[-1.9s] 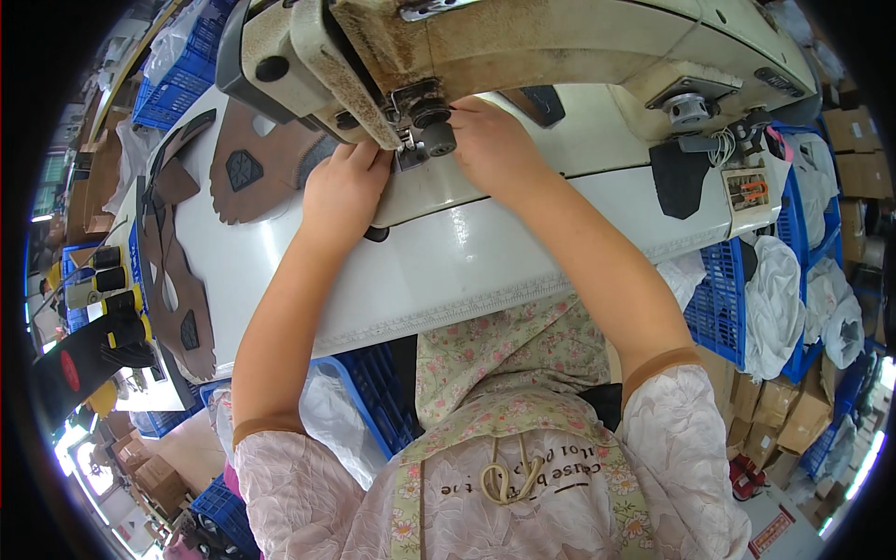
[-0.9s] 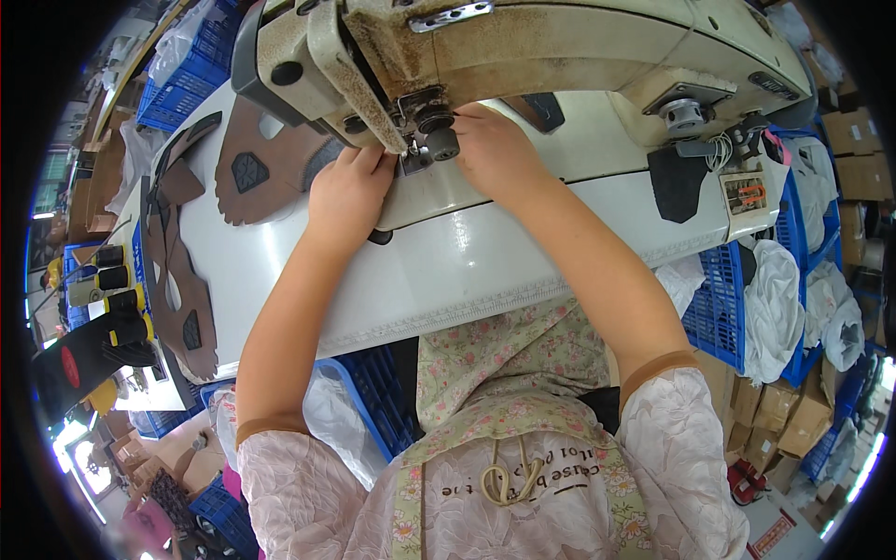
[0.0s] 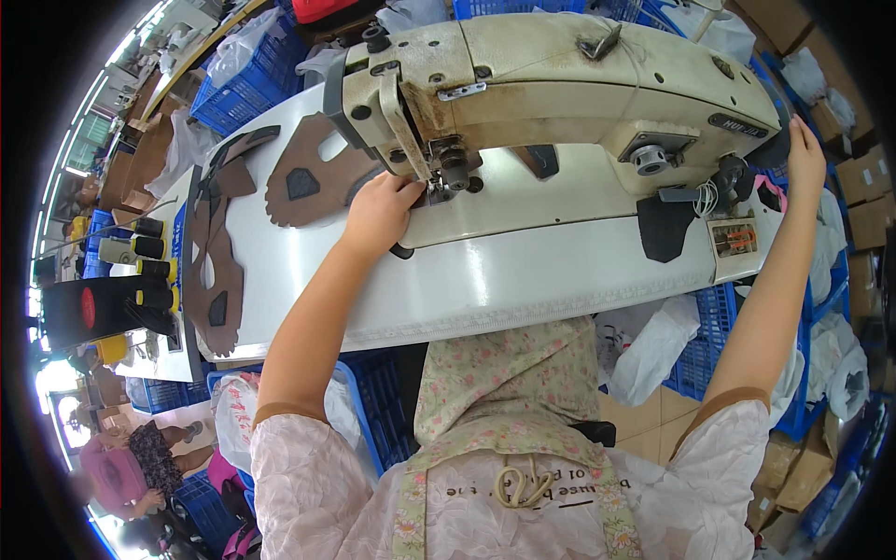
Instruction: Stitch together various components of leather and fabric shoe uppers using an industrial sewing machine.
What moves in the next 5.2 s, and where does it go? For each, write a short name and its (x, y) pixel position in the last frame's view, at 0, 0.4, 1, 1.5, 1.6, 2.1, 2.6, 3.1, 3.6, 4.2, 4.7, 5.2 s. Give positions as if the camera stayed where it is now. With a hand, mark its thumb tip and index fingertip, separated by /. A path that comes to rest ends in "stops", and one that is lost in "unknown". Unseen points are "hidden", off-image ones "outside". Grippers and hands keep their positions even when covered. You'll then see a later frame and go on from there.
brown leather shoe upper with black panels: (343, 175) (342, 174) (360, 172) (338, 182) (337, 176) (351, 195) (367, 182) (339, 192) (311, 197) (314, 186) (303, 203) (282, 222)
orange-handled scissors: (736, 239) (736, 239) (736, 239) (721, 230) (742, 240) (462, 251) (411, 194) (445, 264) (406, 214) (393, 205) (579, 211) (733, 237)
gray sewing machine handwheel: (774, 143) (772, 136) (793, 139) (773, 131) stops
left hand: (402, 201)/(420, 185) (401, 202)/(420, 184) (406, 199)/(428, 180) (380, 208)/(397, 184) (391, 201)/(410, 174) (426, 208)/(425, 178) (452, 196)/(445, 187) (409, 197)/(403, 188) (372, 197)/(365, 179) (360, 208)/(360, 181) (349, 203)/(342, 187) (340, 207)/(332, 191)
right hand: (791, 115)/(794, 115) (789, 154)/(770, 144) (811, 110)/(795, 111) (728, 238)/(726, 231) (743, 248)/(744, 243) (437, 272)/(428, 211) (397, 172)/(436, 117) (410, 297)/(439, 230) (408, 186)/(397, 198) (391, 174)/(386, 184) (668, 234)/(670, 216) (749, 199)/(750, 192)

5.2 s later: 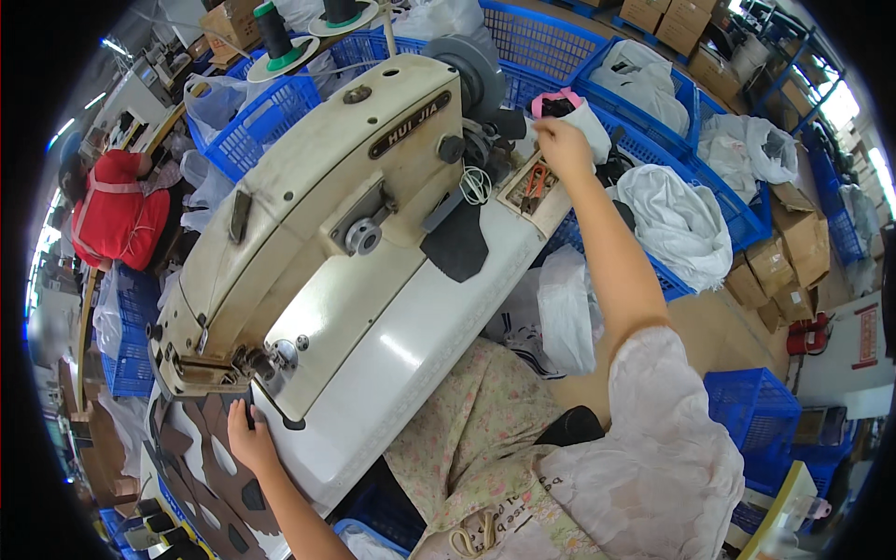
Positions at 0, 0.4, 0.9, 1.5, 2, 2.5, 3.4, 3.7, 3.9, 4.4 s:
brown leather shoe upper with black panels: (224, 448) (225, 462) (162, 436) (275, 549) (414, 455) (410, 439) (399, 440) (395, 440) (388, 439) (387, 442)
pointed black patch: hidden (503, 132) (349, 305) (335, 489) (436, 393) (427, 383) (336, 387) (332, 375) stops
left hand: (252, 410)/(239, 402) (253, 423)/(242, 412) (187, 480)/(185, 475) outside (328, 415)/(306, 390) (309, 388)/(296, 374) (338, 393)/(306, 373) (331, 398)/(307, 373) stops
right hand: (537, 134)/(534, 126) (498, 123)/(518, 108) (402, 346)/(373, 348) (303, 487)/(307, 468) (398, 393)/(419, 375) (385, 387)/(400, 373) (343, 391)/(347, 382) (351, 399)/(343, 380) (354, 395)/(341, 376) (351, 392)/(334, 374)

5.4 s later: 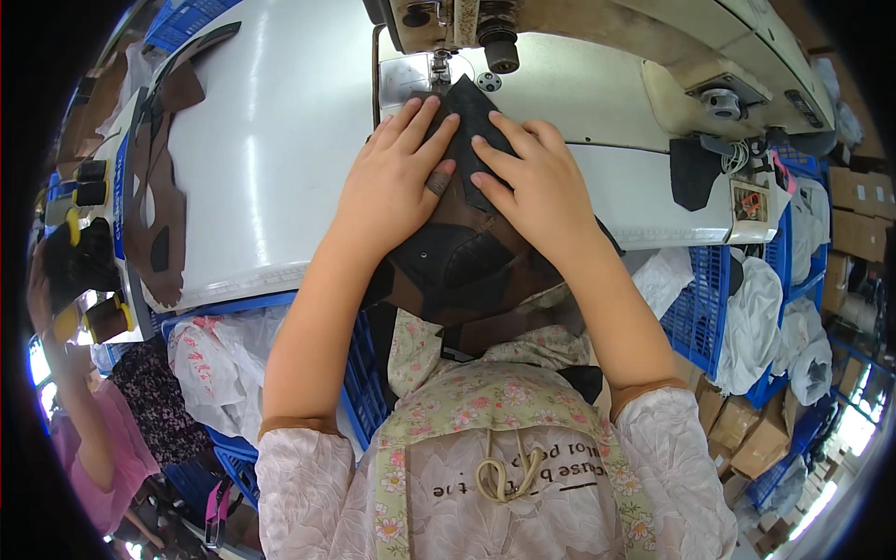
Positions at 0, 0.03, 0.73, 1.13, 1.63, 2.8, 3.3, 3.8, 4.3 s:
brown leather shoe upper with black panels: (466, 259) (466, 259) (463, 251) (457, 243) stops
pointed black patch: (473, 133) (473, 133) (469, 125) (467, 116) (461, 111) stops
right hand: (480, 181)/(480, 144) (481, 180)/(481, 144) (473, 177)/(475, 140) (468, 166)/(470, 130) (467, 160)/(468, 124) (466, 158)/(467, 124) (464, 159)/(465, 124) (462, 159)/(463, 124) (455, 168)/(468, 132)

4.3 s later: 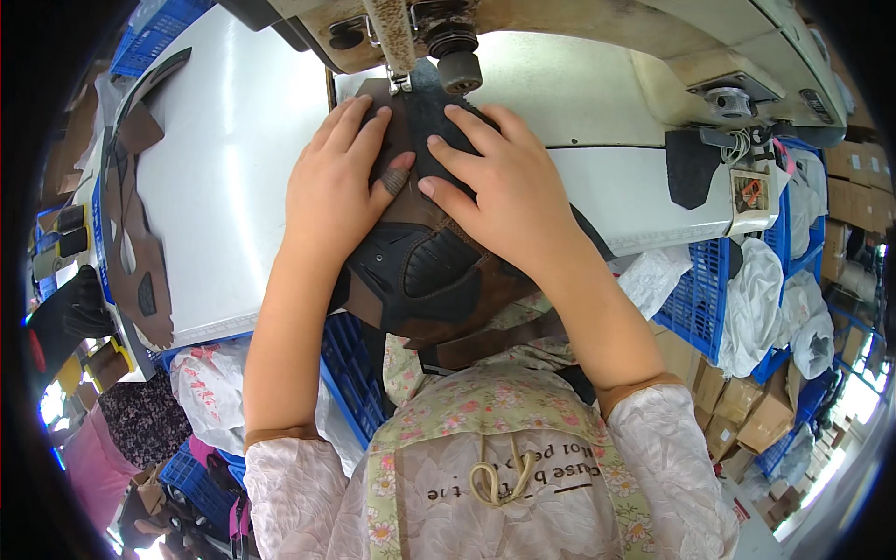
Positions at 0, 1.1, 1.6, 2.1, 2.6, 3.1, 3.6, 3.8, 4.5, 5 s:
brown leather shoe upper with black panels: (437, 260) (438, 255) (440, 247) (446, 232) (452, 211) (456, 193) (458, 172) (456, 167) (444, 161) (419, 178)
pointed black patch: (431, 119) (434, 111) (441, 108) (442, 96) (442, 86) (439, 74) (433, 69) (431, 67) (424, 68) (450, 71)
left hand: (397, 156)/(388, 108) (382, 147)/(379, 98) (392, 176)/(379, 116) (391, 144)/(378, 93) (386, 120)/(374, 75) (386, 99)/(374, 65) (383, 80)/(371, 49) (383, 77)/(369, 45) (364, 85)/(352, 63) (315, 138)/(303, 109)
right hand: (430, 185)/(441, 142) (428, 170)/(437, 128) (438, 202)/(445, 162) (443, 181)/(441, 136) (443, 159)/(446, 127) (439, 135)/(442, 108) (435, 111)/(437, 91) (432, 105)/(435, 86) (435, 103)/(436, 77) (465, 122)/(461, 91)

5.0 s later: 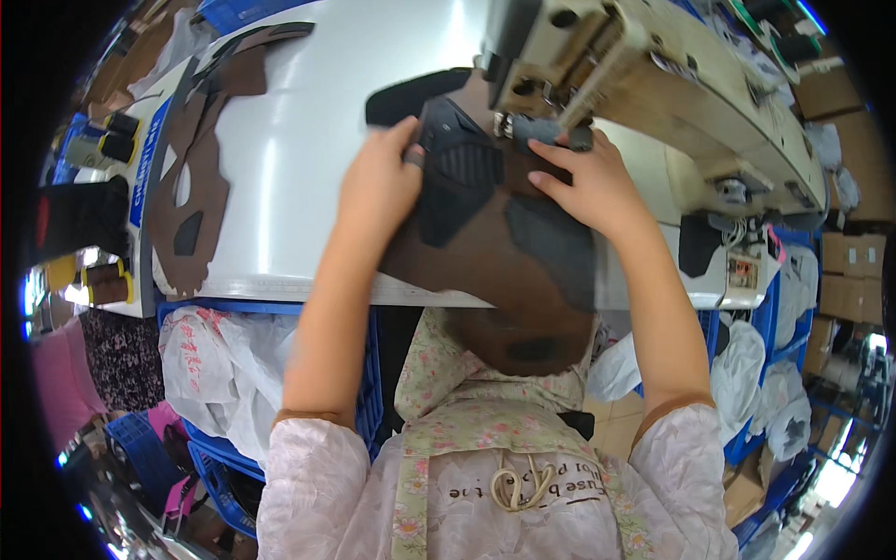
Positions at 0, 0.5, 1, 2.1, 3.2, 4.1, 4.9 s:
brown leather shoe upper with black panels: (490, 210) (445, 182) (424, 178) (420, 163) (422, 176) stops
pointed black patch: (535, 132) (560, 132) (526, 147) (521, 143) (522, 144) (517, 135) (515, 131)
left hand: (415, 148)/(410, 120) (401, 99)/(408, 80) (515, 221)/(497, 156) (476, 206)/(498, 181) (506, 205)/(510, 188) (525, 184)/(521, 179) (529, 173)/(522, 175)
right hand: (537, 175)/(538, 150) (507, 182)/(511, 154) (515, 162)/(515, 140) (513, 159)/(514, 137) (521, 158)/(519, 133) (527, 142)/(525, 123) (530, 137)/(527, 120)

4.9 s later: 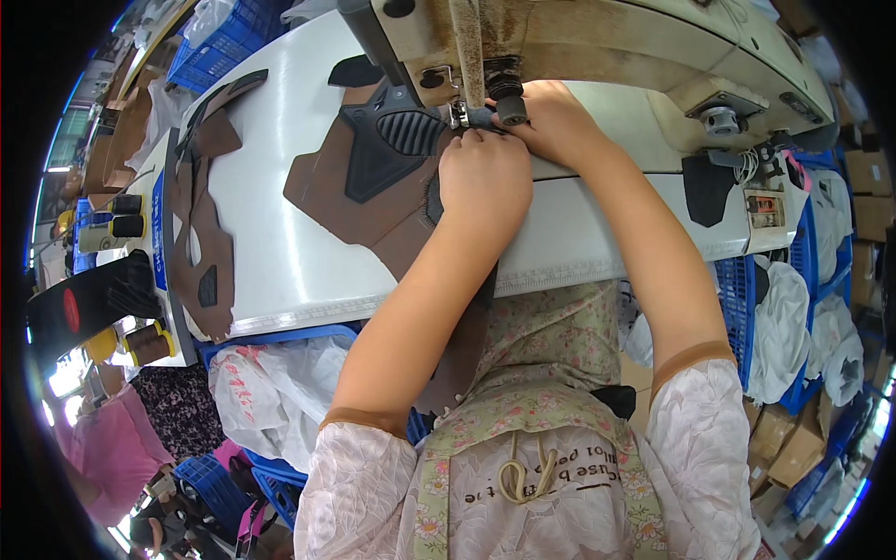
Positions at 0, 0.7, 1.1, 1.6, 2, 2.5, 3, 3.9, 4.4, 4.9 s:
brown leather shoe upper with black panels: (403, 182) (404, 195) (403, 181) (350, 162) (350, 166) (345, 163) (340, 159) (341, 152) (339, 149) (337, 146)
pointed black patch: (482, 118) (480, 120) (490, 105) (530, 119) (479, 153) (489, 140) (494, 142) stops
left hand: (503, 157)/(496, 161) (425, 406)/(429, 341) (242, 319)/(284, 248) (292, 295)/(291, 227) (433, 191)/(451, 145) (427, 183)/(448, 147) (422, 183)/(449, 147) (423, 188)/(451, 149) (429, 185)/(454, 145) (432, 183)/(455, 143)
right hand: (497, 120)/(492, 102) (496, 122)/(484, 107) (487, 128)/(479, 112) (467, 160)/(482, 146) (488, 176)/(466, 138) (494, 144)/(466, 136) (503, 137)/(471, 135) (512, 136)/(477, 136) (513, 134)/(478, 134) (514, 135)/(485, 132)

